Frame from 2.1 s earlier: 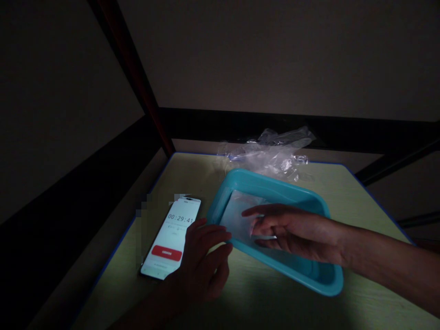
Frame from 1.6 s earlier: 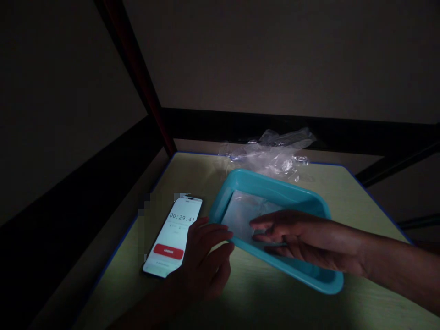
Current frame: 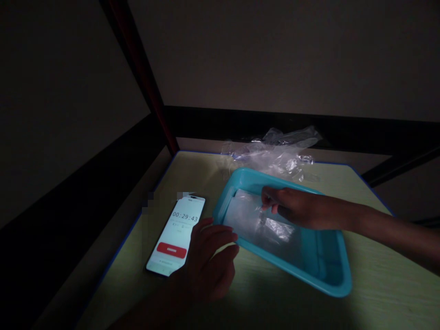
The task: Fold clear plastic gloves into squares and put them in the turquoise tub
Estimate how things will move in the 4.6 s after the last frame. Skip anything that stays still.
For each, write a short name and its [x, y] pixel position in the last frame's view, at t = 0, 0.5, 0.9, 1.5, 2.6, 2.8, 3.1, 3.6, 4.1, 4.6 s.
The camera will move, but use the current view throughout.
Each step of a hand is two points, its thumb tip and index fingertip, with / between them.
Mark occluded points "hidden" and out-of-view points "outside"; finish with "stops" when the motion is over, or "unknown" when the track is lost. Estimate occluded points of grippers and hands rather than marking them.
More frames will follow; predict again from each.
turquoise plastic tub: [282, 230] [282, 230] [280, 229] [278, 223] [196, 161] stops
clear plastic glove: hidden hidden hidden hidden [277, 170] [275, 171] [277, 170] [297, 202] [309, 229] [314, 238]
clear plastic glove: hidden hidden hidden hidden hidden hidden hidden [271, 194] [281, 207] [276, 191]
left hand: [224, 251]/[238, 254] [224, 252]/[237, 255] [233, 248]/[245, 247] [249, 236]/[252, 246] [188, 174]/[185, 177] [190, 173]/[186, 175] [192, 175]/[189, 172] [263, 214]/[258, 212] [258, 192]/[270, 199] [270, 189]/[268, 181]
right hand: [280, 212]/[268, 211] [271, 219]/[246, 221] [284, 211]/[261, 211] [380, 238]/[348, 227] [288, 202]/[279, 189] [272, 191]/[270, 181] [279, 185]/[277, 173] [284, 251]/[268, 241] [281, 285]/[269, 282] outside

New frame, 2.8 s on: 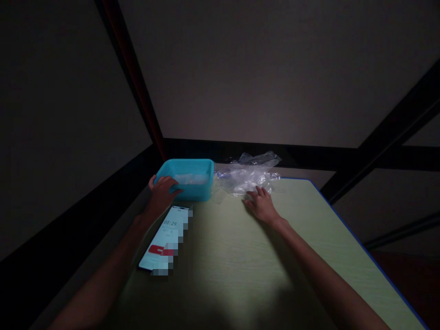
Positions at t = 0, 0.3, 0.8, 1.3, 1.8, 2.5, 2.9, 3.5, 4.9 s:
clear plastic glove: [247, 185] [248, 184] [253, 204] [261, 222] [265, 228] [263, 224] [276, 242] [278, 245] [262, 255]
clear plastic glove: hidden hidden [229, 196] [238, 204] [241, 196] [238, 190] [237, 187] [236, 192] [236, 192]
left hand: [180, 188]/[177, 189] [181, 188]/[180, 186] [234, 215]/[231, 215] [232, 200]/[240, 205] [242, 199]/[242, 193] unknown
right hand: [247, 201]/[246, 194] [251, 195]/[250, 187] [247, 242]/[238, 237] [244, 267]/[237, 268] [256, 302]/[268, 309] [239, 263]/[232, 238] [253, 244]/[248, 235] [246, 250]/[247, 227] [239, 292]/[228, 267]

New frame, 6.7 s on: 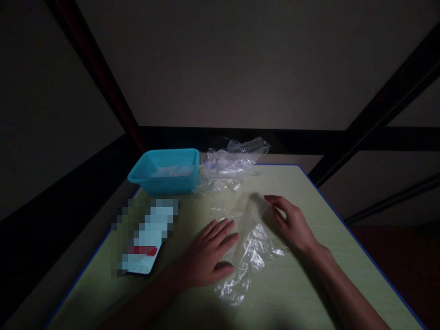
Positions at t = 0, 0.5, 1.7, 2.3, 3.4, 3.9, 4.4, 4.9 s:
clear plastic glove: [249, 249] [248, 255] [250, 255] [250, 259] [246, 263] [249, 269] [245, 256] [244, 256]
left hand: [230, 271]/[240, 238] [229, 271]/[240, 239] [230, 273]/[240, 240] [239, 291]/[250, 251] [213, 275]/[223, 238] [209, 232]/[214, 213] [217, 228]/[218, 220] [217, 228]/[217, 222]
right hand: [274, 210]/[264, 204] [273, 214]/[272, 215] [291, 215]/[283, 206] [242, 234]/[237, 213] [263, 255]/[265, 225] [249, 230]/[237, 213] [240, 217]/[235, 203] [241, 212]/[241, 199]

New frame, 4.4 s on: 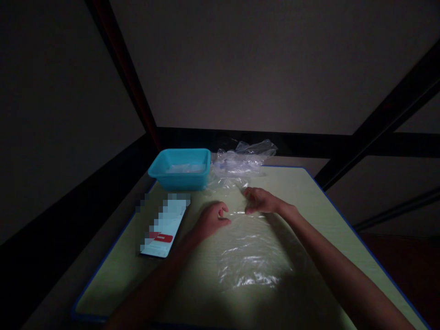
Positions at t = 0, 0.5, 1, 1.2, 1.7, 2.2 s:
left hand: [226, 222]/[227, 215] [226, 222]/[226, 217] [226, 220]/[227, 216] [227, 219]/[229, 216] [229, 220]/[234, 221] [228, 222]/[237, 208]
right hand: [248, 213]/[243, 200] [249, 208]/[249, 196] [248, 200]/[254, 191] [246, 197]/[252, 187] [252, 213]/[256, 199] [248, 233]/[243, 214]

